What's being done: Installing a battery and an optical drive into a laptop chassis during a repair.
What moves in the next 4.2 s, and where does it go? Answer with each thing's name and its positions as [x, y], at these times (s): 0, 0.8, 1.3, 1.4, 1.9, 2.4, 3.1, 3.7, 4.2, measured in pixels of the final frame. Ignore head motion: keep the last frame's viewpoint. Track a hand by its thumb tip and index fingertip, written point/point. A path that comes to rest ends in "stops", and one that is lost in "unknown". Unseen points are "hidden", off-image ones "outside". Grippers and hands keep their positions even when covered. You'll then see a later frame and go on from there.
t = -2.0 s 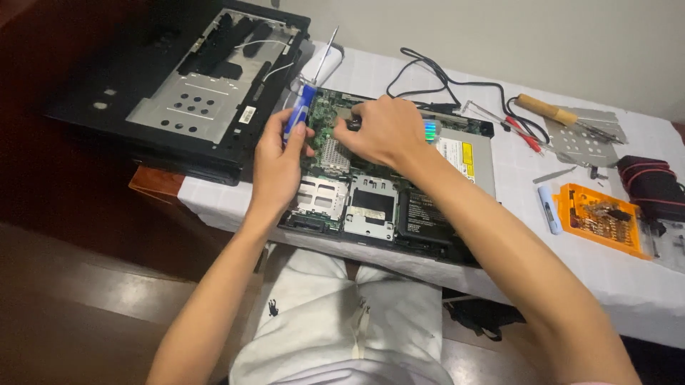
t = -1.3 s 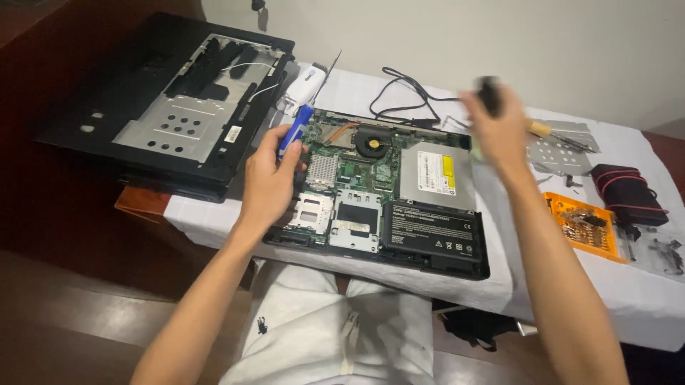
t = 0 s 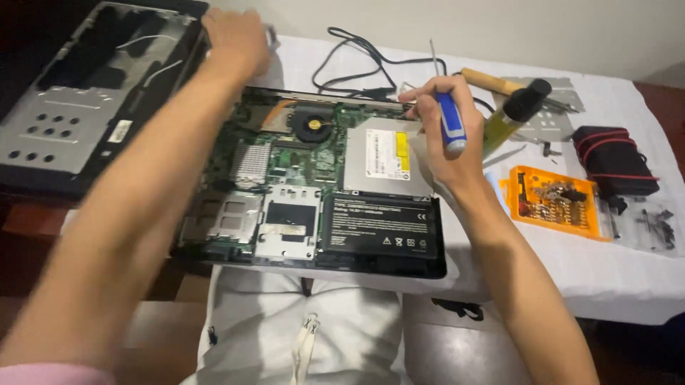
blue-handled screwdriver: [446, 104] [469, 100] [495, 98] [494, 98] [491, 94] [478, 98] [461, 101] stops
white and dark-grey cleaning brush: [265, 41] [391, 153] [425, 175] [425, 133] [427, 156] [405, 113] [377, 128] [385, 197] [457, 214]
left hand: [262, 54]/[249, 26] [393, 170]/[397, 145] [437, 194]/[406, 179] [446, 160]/[422, 150] [439, 176]/[426, 166] [411, 131]/[400, 108] [383, 147]/[371, 115] [394, 221]/[359, 200] [461, 232]/[455, 208]
right hand: [424, 95]/[423, 97] [452, 88]/[446, 93] [484, 80]/[472, 84] [481, 80]/[471, 82] [477, 79]/[468, 81] [460, 80]/[453, 86] [437, 89]/[438, 93] [431, 91]/[435, 95] [430, 92]/[434, 99]

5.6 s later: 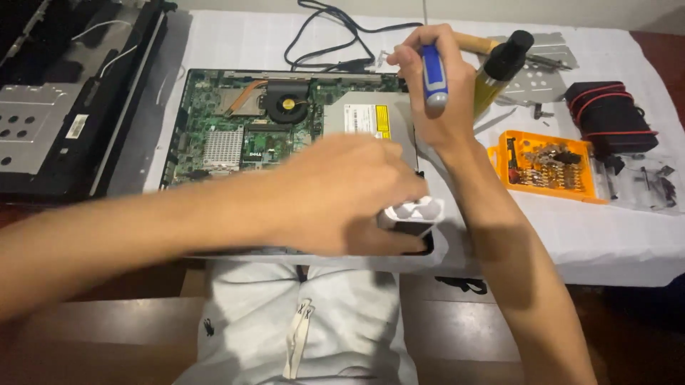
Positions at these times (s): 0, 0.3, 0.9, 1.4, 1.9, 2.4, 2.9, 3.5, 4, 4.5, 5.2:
white and dark-grey cleaning brush: [411, 219] [381, 189] [324, 152] [325, 186] [296, 147] [241, 171] [223, 165] [234, 165] [254, 187] [257, 144] [239, 195]
left hand: [423, 251]/[383, 222] [395, 210]/[357, 189] [341, 167]/[328, 162] [346, 195]/[307, 196] [323, 165]/[282, 153] [263, 178]/[226, 171] [242, 162]/[227, 159] [253, 170]/[246, 171] [283, 188]/[265, 171] [280, 144]/[253, 144] [260, 195]/[245, 190]
right hand: [403, 47]/[409, 51] [403, 49]/[409, 50] [400, 49]/[407, 55] [397, 55]/[403, 55] [397, 49]/[402, 54] [392, 53]/[402, 54] stops

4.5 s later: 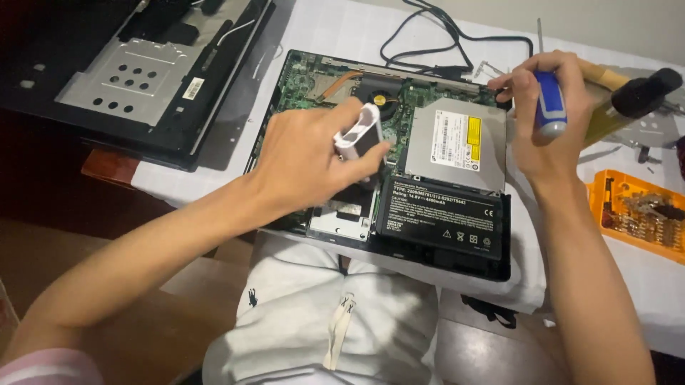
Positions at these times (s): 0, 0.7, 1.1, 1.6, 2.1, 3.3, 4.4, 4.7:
white and dark-grey cleaning brush: [362, 137] [330, 182] [350, 170] [356, 48] [330, 19] [397, 51] [385, 88] [347, 78]
left hand: [386, 141]/[356, 135] [353, 187]/[334, 178] [369, 180]/[354, 166] [384, 54]/[368, 21] [345, 22]/[317, 11] [410, 51]/[404, 43] [406, 96]/[398, 81] [371, 80]/[354, 49]

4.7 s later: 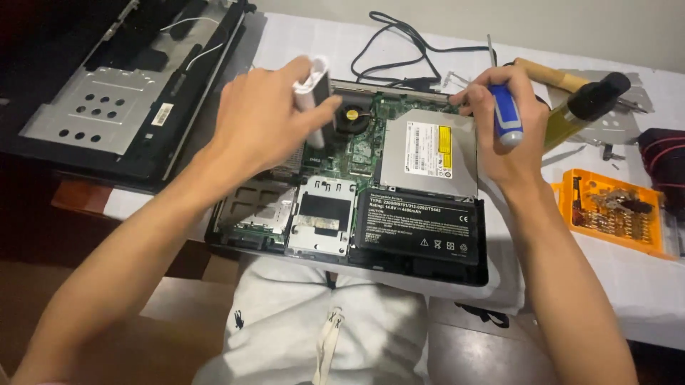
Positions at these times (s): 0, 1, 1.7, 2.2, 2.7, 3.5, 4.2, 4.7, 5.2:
blue-handled screwdriver: [501, 98] [495, 98] [376, 120] [312, 126] [315, 123] [315, 122] [314, 126] [317, 124] [406, 100]
white and dark-grey cleaning brush: [315, 98] [272, 107] [261, 108] [253, 111] [261, 119] [263, 110] [232, 98] [226, 145] [216, 158]
left hand: [338, 100]/[321, 70] [293, 104]/[272, 73] [288, 107]/[255, 101] [280, 119]/[267, 118] [273, 133]/[254, 121] [280, 107]/[266, 92] [251, 102]/[227, 74] [246, 145]/[242, 127] [232, 147]/[226, 142]
right hand: [476, 83]/[477, 90] [468, 87]/[471, 90] [334, 149]/[345, 122] [282, 167]/[302, 136] [282, 166]/[304, 127] [282, 167]/[307, 127] [283, 171]/[305, 130] [282, 159]/[302, 131] [375, 111]/[381, 104]

